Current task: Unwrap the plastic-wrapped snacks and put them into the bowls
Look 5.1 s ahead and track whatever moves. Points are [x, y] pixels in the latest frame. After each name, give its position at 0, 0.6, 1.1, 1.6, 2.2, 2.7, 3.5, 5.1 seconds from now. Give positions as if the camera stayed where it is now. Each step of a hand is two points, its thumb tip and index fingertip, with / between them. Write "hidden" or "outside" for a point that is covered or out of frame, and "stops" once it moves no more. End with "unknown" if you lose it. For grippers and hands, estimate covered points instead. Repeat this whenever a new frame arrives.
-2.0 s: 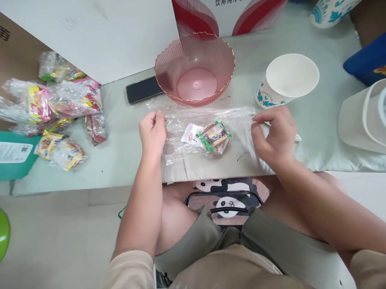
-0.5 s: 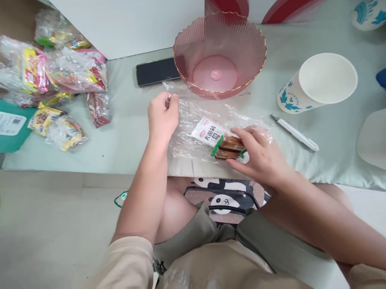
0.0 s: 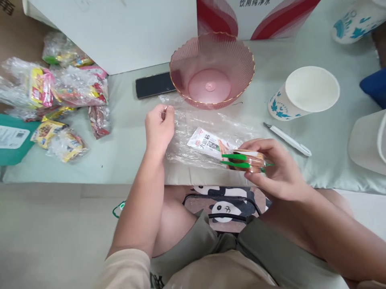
green-edged brown snack packets: [244, 161] [280, 104] [213, 88] stops
clear plastic wrap: [208, 136] [217, 143] [208, 146] [219, 139] [225, 136] [231, 142] [218, 138] [223, 137]
left hand: [172, 105]/[171, 119] [172, 107]/[172, 119] [168, 103]/[171, 122] [167, 104]/[176, 117] [191, 126]/[182, 121] [192, 134]/[183, 124] [175, 120]/[162, 124] [184, 124]/[171, 101]
right hand: [244, 170]/[248, 155] [267, 115]/[281, 93] [237, 126]/[244, 95] [264, 132]/[279, 117] [259, 140]/[277, 125] [273, 133]/[275, 138] [261, 133]/[258, 130] [265, 129]/[277, 127]

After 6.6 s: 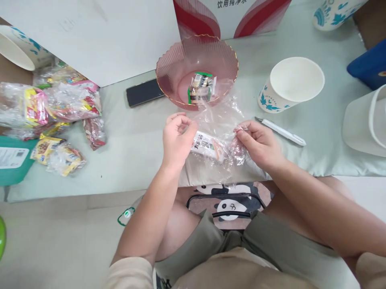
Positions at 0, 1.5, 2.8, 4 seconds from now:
clear plastic wrap: [218, 132] [232, 161] [247, 147] [243, 138]
left hand: [199, 125]/[196, 129] [211, 135]/[212, 143] [215, 126]/[213, 139] [240, 145]/[246, 128]
right hand: [229, 133]/[234, 136] [256, 136]/[252, 133] [270, 135]/[266, 143] [253, 141]/[252, 134]

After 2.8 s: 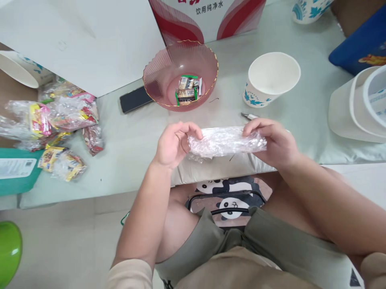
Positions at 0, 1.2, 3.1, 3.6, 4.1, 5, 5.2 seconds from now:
white snack packets: [184, 141] [184, 141] [184, 141] [184, 141] [194, 133] [207, 136] [208, 136]
clear plastic wrap: hidden hidden [191, 149] [192, 149] [207, 136] [216, 137] [216, 137]
white utility knife: [250, 117] [250, 117] [250, 117] [250, 117] [250, 117] [257, 121] [261, 121]
left hand: [194, 125]/[196, 138] [224, 142]/[229, 125] unknown
right hand: [246, 130]/[244, 138] [233, 136]/[234, 130] [242, 124]/[240, 121] [204, 157]/[198, 142] unknown

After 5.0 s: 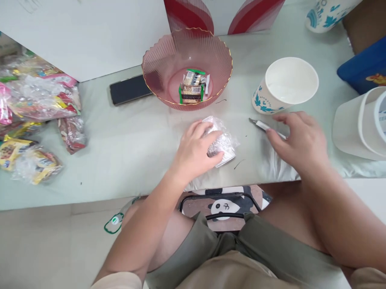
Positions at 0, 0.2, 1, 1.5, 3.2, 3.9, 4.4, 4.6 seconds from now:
white snack packets: [218, 143] [218, 143] [221, 146] [218, 146] [226, 148] [228, 152] [224, 155] [218, 151]
clear plastic wrap: [221, 142] [221, 142] [223, 146] [219, 144] [227, 146] [226, 149] [211, 146] [210, 144]
white utility knife: [265, 128] [267, 128] [248, 148] [235, 152] hidden [255, 139] [251, 133] [251, 133]
left hand: [217, 148]/[220, 134] [217, 151]/[220, 137] [213, 142]/[208, 133] [215, 142]/[209, 133] [220, 151]/[216, 127] [215, 151]/[211, 138] [180, 140]/[186, 145] [165, 145]/[168, 153]
right hand: [268, 131]/[268, 124] [271, 136]/[274, 134] [232, 140]/[232, 139] [220, 147]/[223, 144] unknown

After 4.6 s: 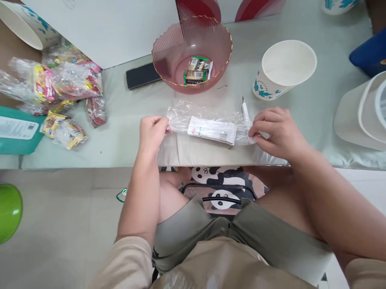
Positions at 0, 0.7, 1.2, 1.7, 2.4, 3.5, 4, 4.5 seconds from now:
white snack packets: [212, 130] [209, 129] [210, 134] [207, 132] [204, 139] [203, 143] [211, 148] [234, 71]
clear plastic wrap: [206, 124] [203, 135] [204, 154] [202, 148] [195, 140] [194, 137] [197, 141] [203, 143]
left hand: [166, 123]/[169, 129] [170, 138]/[169, 142] [181, 148]/[185, 133] [179, 126]/[183, 130] [173, 96]/[172, 111] [178, 108]/[176, 111] stops
right hand: [255, 133]/[249, 138] [246, 145]/[242, 151] [239, 143]/[230, 133] [225, 141]/[217, 140] [212, 145]/[208, 135] [208, 146]/[204, 136] [214, 148]/[214, 145] [222, 78]/[216, 73]

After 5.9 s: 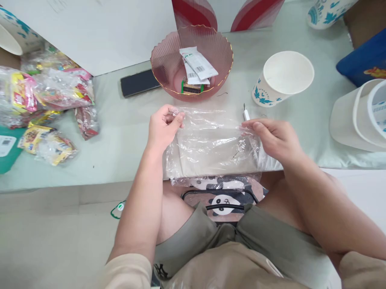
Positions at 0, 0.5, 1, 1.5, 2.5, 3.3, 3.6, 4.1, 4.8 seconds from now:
clear plastic wrap: [212, 146] [212, 148] [214, 141] [216, 135] [227, 124] [232, 142] [228, 140] [224, 135] [218, 148]
left hand: [185, 112]/[177, 117] [185, 112]/[179, 117] [177, 99]/[173, 111] [145, 87]/[150, 104] [175, 115]/[173, 118] [180, 122]/[179, 124] [177, 111]/[180, 119] [186, 134]/[184, 110] [198, 151]/[207, 132]
right hand: [250, 123]/[241, 127] [249, 124]/[248, 131] [255, 120]/[261, 113] unknown

